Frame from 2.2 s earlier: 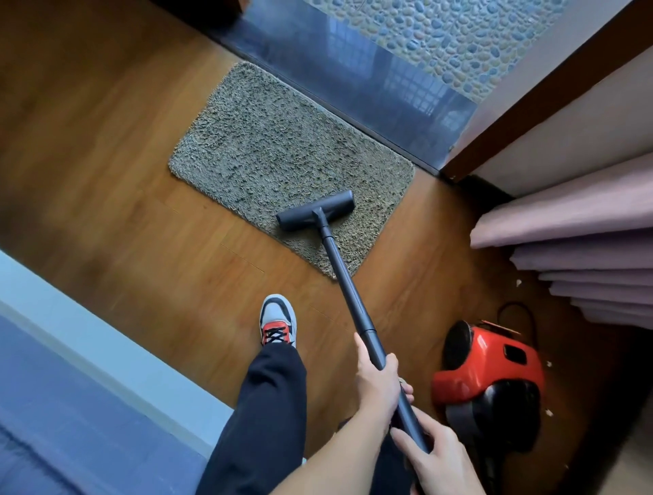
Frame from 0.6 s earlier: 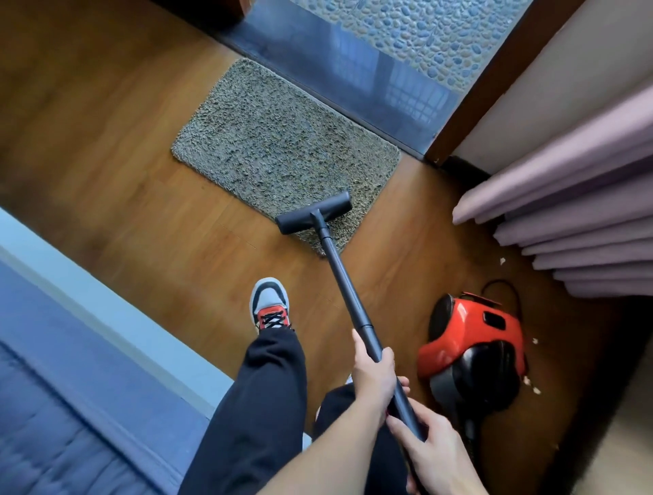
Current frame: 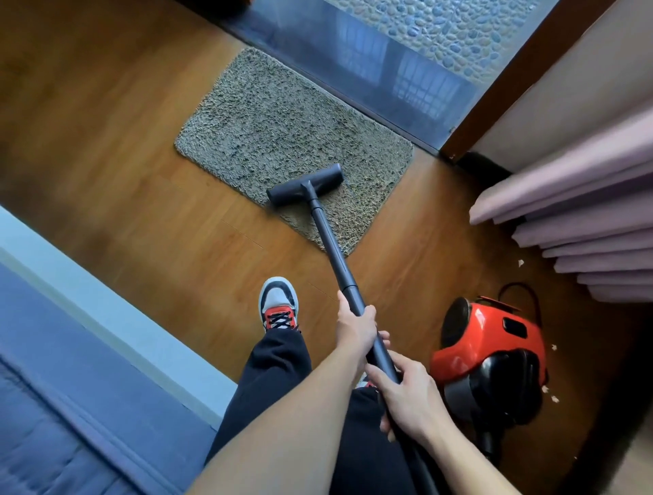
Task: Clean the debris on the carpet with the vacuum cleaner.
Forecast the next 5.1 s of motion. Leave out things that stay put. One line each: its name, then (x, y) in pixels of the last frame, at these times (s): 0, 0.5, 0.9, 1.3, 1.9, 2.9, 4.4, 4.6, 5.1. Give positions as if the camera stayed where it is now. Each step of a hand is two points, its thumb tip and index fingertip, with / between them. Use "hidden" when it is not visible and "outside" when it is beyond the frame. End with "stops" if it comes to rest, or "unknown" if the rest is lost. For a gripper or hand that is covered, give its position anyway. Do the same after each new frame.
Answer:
black vacuum wand with floor nozzle: (350, 289) (357, 302) (331, 264) (290, 195) (319, 211) (288, 182) (330, 230) (350, 187) (402, 153)
left hand: (371, 310)/(339, 291) (382, 329)/(348, 304) (353, 288)/(324, 270) (311, 221)/(292, 208) (340, 237)/(315, 222) (309, 209)/(288, 199) (359, 254)/(325, 243) (371, 215)/(344, 189) (417, 218)/(441, 198)
right hand: (371, 367)/(373, 359) (376, 392)/(376, 368) (345, 336)/(349, 319) (293, 249)/(296, 249) (315, 278)/(327, 259) (299, 236)/(301, 242) (344, 300)/(346, 294) (365, 253)/(372, 248) (422, 204)/(430, 207)

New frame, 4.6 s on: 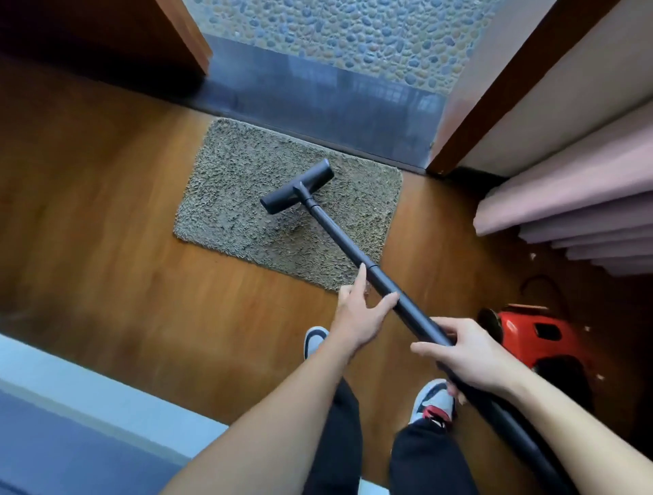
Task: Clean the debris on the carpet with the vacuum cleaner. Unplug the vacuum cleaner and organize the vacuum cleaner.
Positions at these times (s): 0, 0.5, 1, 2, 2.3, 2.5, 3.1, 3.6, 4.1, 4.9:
black vacuum wand with floor nozzle: (374, 274) (418, 237) (469, 266) (595, 296) (589, 303) (591, 303) (595, 292) (617, 310) outside outside
left hand: (402, 295)/(365, 264) (448, 294)/(464, 267) (509, 305)/(513, 283) (613, 317)/(611, 296) (617, 327)/(625, 303) (616, 327)/(629, 305) (624, 315)/(636, 295) (643, 335)/outside outside outside
right hand: (412, 349)/(415, 338) (455, 295)/(460, 289) (632, 329)/(641, 258) (551, 373)/(585, 374) (534, 349)/(570, 336) (528, 344)/(563, 328) (525, 333)/(554, 334) (551, 347)/(588, 345) (640, 416)/outside outside

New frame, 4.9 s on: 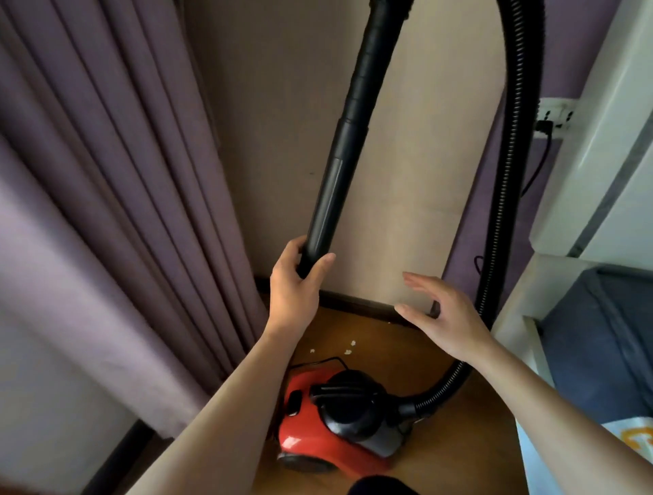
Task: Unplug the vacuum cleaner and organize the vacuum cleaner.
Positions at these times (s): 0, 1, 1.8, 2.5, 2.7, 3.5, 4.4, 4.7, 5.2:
black vacuum wand with floor nozzle: (308, 265) (357, 196) (417, 188) (387, 189) (385, 186) (388, 189) (348, 214) (340, 221) (331, 220)
black power plug with cord: (544, 128) (544, 128) (544, 128) (546, 126) (545, 128) (505, 196) (377, 344) (352, 357) (343, 375)
left hand: (328, 253)/(315, 240) (373, 187)/(366, 188) (433, 180)/(428, 177) (402, 178)/(398, 175) (399, 175)/(395, 171) (402, 184)/(399, 188) (360, 208)/(359, 203) (354, 209)/(348, 208) (345, 209)/(336, 209)
right hand: (397, 306)/(401, 273) (541, 187)/(560, 160) (518, 150)/(559, 125) (542, 128)/(550, 124) (543, 129)/(548, 127) (493, 200)/(491, 196) (370, 346)/(370, 348) (349, 367)/(352, 364) (348, 381)/(351, 374)

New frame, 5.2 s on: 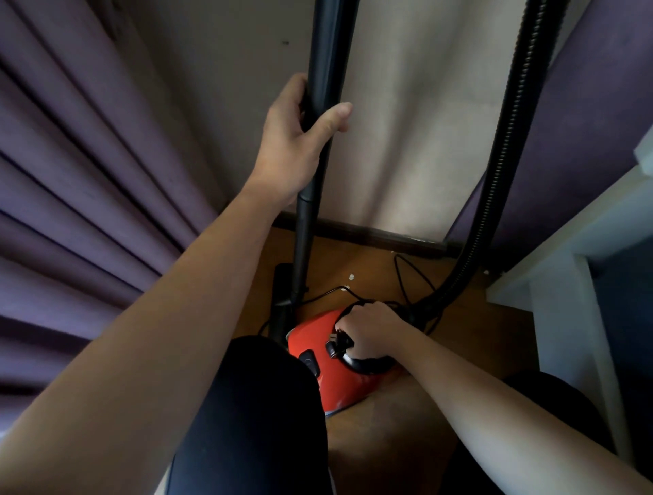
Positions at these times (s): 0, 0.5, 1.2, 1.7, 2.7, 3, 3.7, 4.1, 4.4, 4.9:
black vacuum wand with floor nozzle: (317, 131) (306, 108) (295, 122) (291, 124) outside hidden hidden hidden hidden hidden
red and black vacuum cleaner body: (347, 355) (350, 347) (353, 350) (353, 352) (396, 278) (553, 0) hidden hidden hidden hidden
black power plug with cord: (342, 340) (348, 326) (355, 331) (350, 330) (411, 230) outside hidden hidden hidden hidden
left hand: (343, 109)/(326, 109) (334, 79)/(317, 83) (317, 92)/(298, 96) (314, 92)/(295, 97) outside unknown
right hand: (348, 346)/(352, 338) (352, 337)/(366, 330) (341, 347)/(364, 330) (345, 331)/(346, 321) (413, 257)/(432, 241) outside unknown

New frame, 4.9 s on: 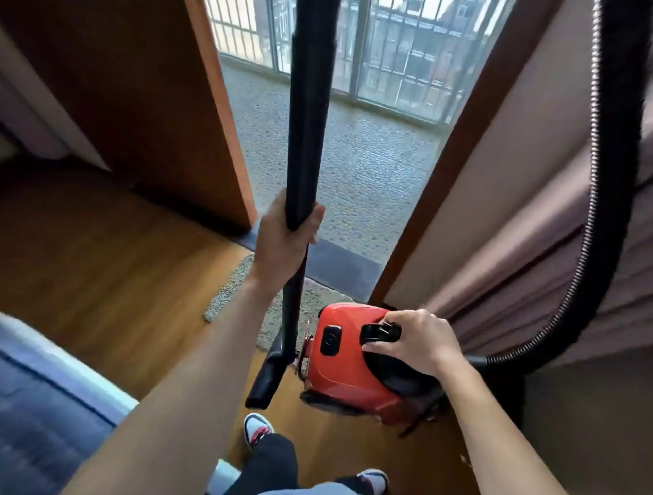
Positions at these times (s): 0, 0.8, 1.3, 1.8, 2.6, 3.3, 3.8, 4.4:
black vacuum wand with floor nozzle: (298, 219) outside outside outside outside outside outside outside
red and black vacuum cleaner body: (371, 360) (140, 258) (76, 180) (34, 155) outside outside outside outside
black power plug with cord: (388, 331) (139, 226) (72, 160) (23, 132) outside outside outside outside
left hand: (320, 206)/(313, 210) outside outside outside outside outside outside outside
right hand: (359, 348)/(387, 334) (122, 247)/(153, 230) (59, 176)/(86, 165) (8, 145)/(32, 138) outside outside outside outside

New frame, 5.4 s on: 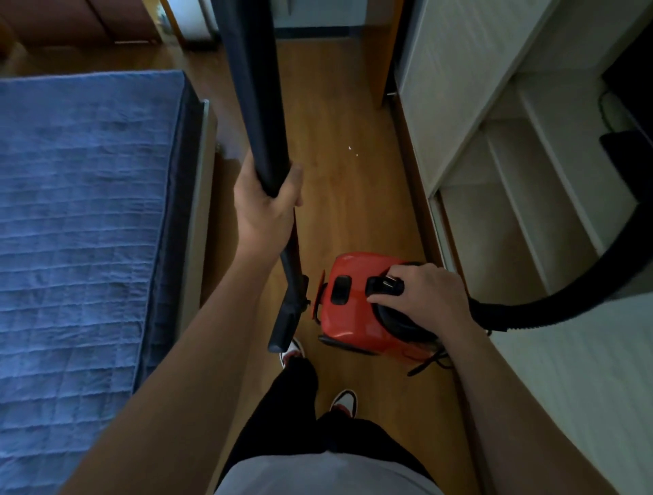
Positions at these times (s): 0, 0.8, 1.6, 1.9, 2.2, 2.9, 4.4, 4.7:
black vacuum wand with floor nozzle: (274, 190) (230, 33) outside outside outside outside outside outside
red and black vacuum cleaner body: (377, 306) (318, 134) (294, 17) outside outside outside outside outside
black power plug with cord: (391, 286) (330, 115) (301, 5) outside outside outside outside outside
left hand: (296, 164)/(290, 165) (242, 15)/(238, 19) outside outside outside outside outside outside
right hand: (364, 296)/(390, 290) (307, 122)/(329, 125) (287, 9)/(303, 12) outside outside outside outside outside

